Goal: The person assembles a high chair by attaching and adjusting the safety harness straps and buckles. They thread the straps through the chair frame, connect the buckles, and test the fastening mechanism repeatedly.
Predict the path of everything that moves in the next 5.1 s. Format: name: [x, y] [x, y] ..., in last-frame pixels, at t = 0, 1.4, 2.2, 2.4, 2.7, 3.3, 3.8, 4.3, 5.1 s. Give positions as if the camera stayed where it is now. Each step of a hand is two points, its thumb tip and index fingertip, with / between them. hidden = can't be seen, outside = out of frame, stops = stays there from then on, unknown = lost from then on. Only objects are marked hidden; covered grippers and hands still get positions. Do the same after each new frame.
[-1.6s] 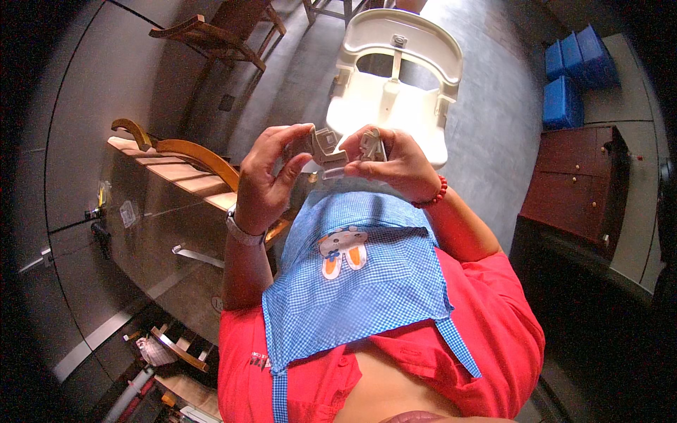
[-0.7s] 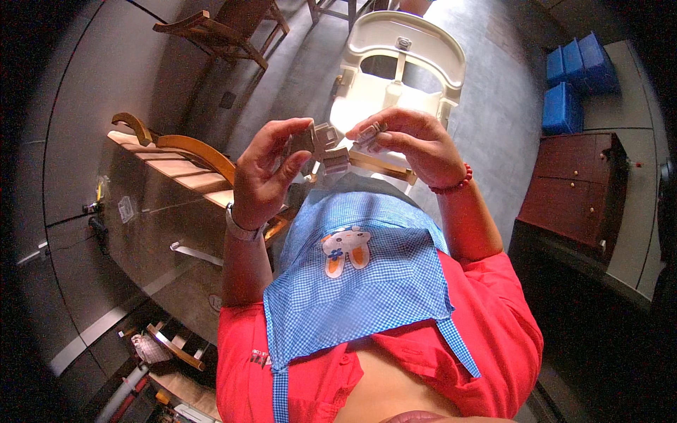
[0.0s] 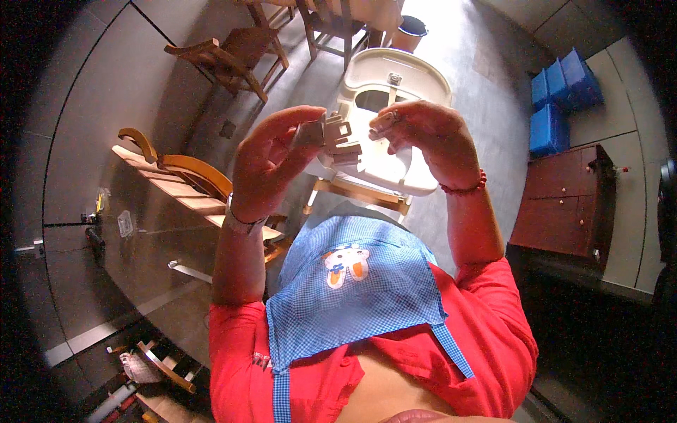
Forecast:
gray harness clip with two straps: [332, 134] [377, 130] [377, 137] [373, 137] [360, 145] [340, 133] [335, 140] [300, 119] [345, 23]
gray harness clip with one strap: [383, 124] [464, 152] [431, 155] [424, 155] [411, 157] [395, 140] [391, 147] [457, 129] [485, 87]
left hand: [314, 145]/[315, 110] [359, 137]/[359, 96] [353, 149]/[354, 105] [349, 149]/[349, 107] [365, 159]/[362, 136] [336, 142]/[339, 129] [334, 148]/[336, 135] [290, 125]/[292, 107] [347, 27]/[347, 14]
right hand: [396, 127]/[384, 116] [437, 160]/[437, 138] [410, 158]/[396, 150] [404, 162]/[394, 154] [397, 157]/[386, 147] [405, 147]/[397, 112] [397, 151]/[392, 130] [466, 130]/[461, 111] [493, 92]/[490, 83]

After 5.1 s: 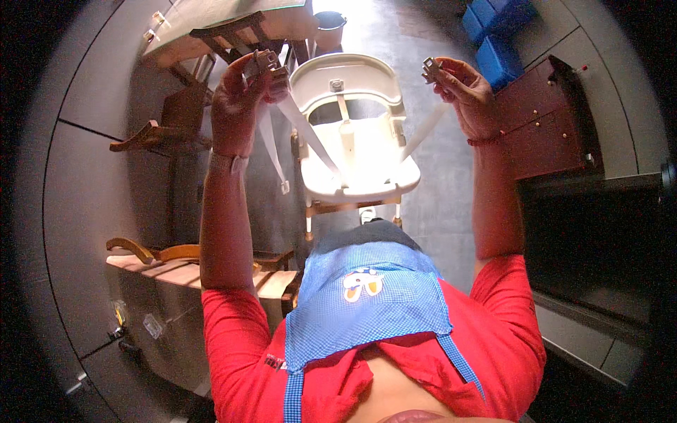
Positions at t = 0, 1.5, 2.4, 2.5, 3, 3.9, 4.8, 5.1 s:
gray harness clip with two straps: [266, 69] [319, 96] [329, 92] [331, 92] [336, 93] stops
gray harness clip with one strap: [432, 71] [348, 96] [359, 90] [359, 90] [364, 93] [363, 91] stops
left hand: [269, 74]/[264, 57] [321, 94]/[319, 91] [330, 91]/[329, 89] [332, 91]/[331, 89] [336, 95]/[335, 91] stops
right hand: [442, 73]/[435, 63] [349, 93]/[348, 91] [351, 87]/[350, 89] [353, 87]/[352, 89] [358, 93]/[356, 94] [354, 89]/[353, 90] stops

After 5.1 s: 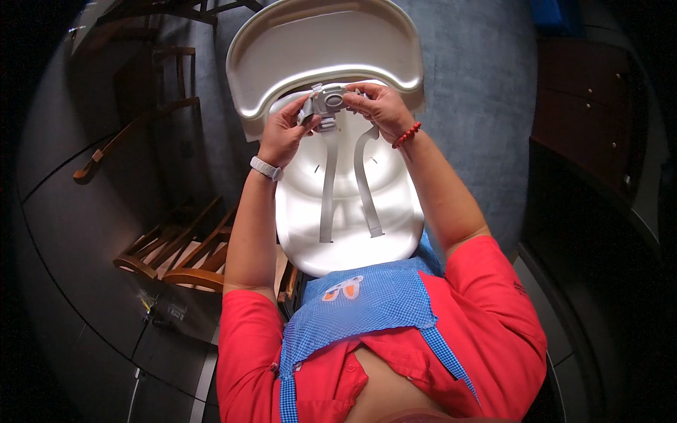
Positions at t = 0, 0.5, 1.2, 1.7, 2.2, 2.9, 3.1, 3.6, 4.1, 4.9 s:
gray harness clip with two straps: [316, 107] [316, 105] [309, 116] [306, 113] [308, 102] [308, 68] [304, 70] [282, 120] [311, 175] [317, 179]
gray harness clip with one strap: [361, 97] [362, 97] [352, 106] [351, 103] [351, 95] [346, 59] [342, 60] [338, 101] [356, 164] [358, 174]
gray central buckle with oval button and strap: [333, 99] [332, 99] [326, 110] [326, 107] [329, 96] [326, 63] [322, 66] [313, 108] [331, 166] [336, 175]
left hand: [320, 118]/[316, 96] [323, 118]/[319, 97] [317, 110]/[317, 104] [318, 107]/[318, 99] [326, 96]/[325, 87] [274, 80]/[265, 71] [291, 93]/[301, 99] [261, 135]/[278, 128] [283, 227]/[295, 234] [281, 222]/[292, 227]
right hand: [347, 98]/[343, 92] [345, 98]/[343, 91] [346, 113]/[336, 100] [350, 104]/[345, 93] [347, 93]/[342, 86] [360, 60]/[347, 47] [360, 59]/[344, 46] [378, 98]/[356, 76] [421, 198]/[406, 197] [417, 197]/[405, 198]

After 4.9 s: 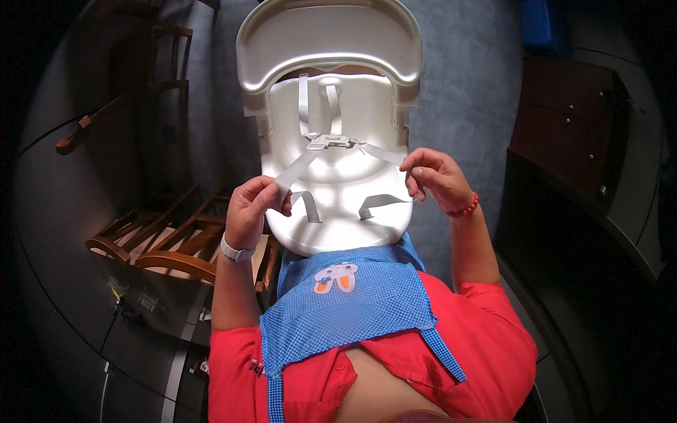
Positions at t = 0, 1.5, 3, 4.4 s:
gray harness clip with two straps: [316, 143] [315, 165] [288, 124] [303, 81]
gray harness clip with one strap: [358, 143] [349, 170] [290, 133] [347, 73]
gray central buckle with oval button and strap: [336, 141] [329, 162] [294, 109] [325, 78]
left hand: [273, 185]/[284, 192] [299, 231]/[313, 234] [265, 175]/[271, 171] [265, 88]/[296, 90]
right hand: [416, 170]/[404, 170] [375, 224]/[370, 228] [306, 85]/[298, 84] [405, 76]/[381, 74]

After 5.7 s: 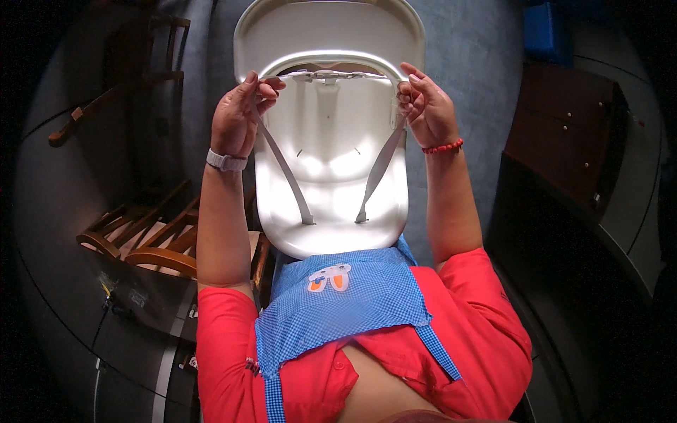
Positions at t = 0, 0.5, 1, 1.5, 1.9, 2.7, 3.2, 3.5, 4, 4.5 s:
gray harness clip with two straps: [307, 75] [313, 136] [310, 157] [321, 161] [334, 155] [329, 144] [322, 151] [319, 150] [318, 149] [316, 139]
gray harness clip with one strap: [357, 75] [351, 136] [340, 162] [341, 167] [347, 175] [344, 163] [328, 169] hidden hidden hidden
gray central buckle with oval button and strap: [329, 74] [331, 135] [325, 158] [329, 164] [340, 165] [336, 154] [325, 160] hidden hidden hidden
left hand: [250, 76]/[270, 96] [295, 151]/[302, 165] [299, 181]/[303, 182] [313, 186]/[318, 177] [329, 193]/[336, 182] [331, 164]/[331, 162] [321, 157]/[317, 147] [323, 157]/[313, 156] [322, 149]/[309, 150] [318, 144]/[314, 130]
right hand: [415, 77]/[403, 69] [386, 132]/[378, 126] [368, 165]/[366, 159] [365, 169]/[365, 162] [351, 149]/[347, 146] [337, 137]/[331, 136] [324, 156]/[325, 141] [319, 154]/[324, 143] [317, 146]/[323, 134] [327, 140]/[319, 127]

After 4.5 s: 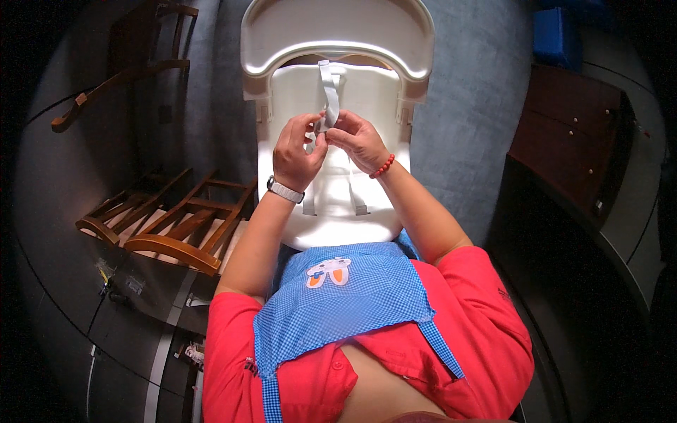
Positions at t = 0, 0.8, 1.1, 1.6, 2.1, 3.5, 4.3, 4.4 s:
gray harness clip with two straps: [320, 130] [329, 128] [329, 126] [331, 127] [331, 120] [334, 134] [338, 128] [342, 127]
left hand: [322, 135]/[319, 120] [325, 125]/[326, 122] [325, 120]/[322, 120] [329, 120]/[326, 121] [333, 123]/[332, 110] [328, 125]/[330, 117] [332, 128]/[346, 112] [334, 127]/[347, 112]
right hand: [331, 131]/[324, 118] [338, 130]/[329, 120] [339, 125]/[329, 118] [341, 124]/[333, 116] [341, 115]/[343, 118] [349, 152]/[349, 146] [351, 135]/[350, 131] [356, 138]/[352, 132]

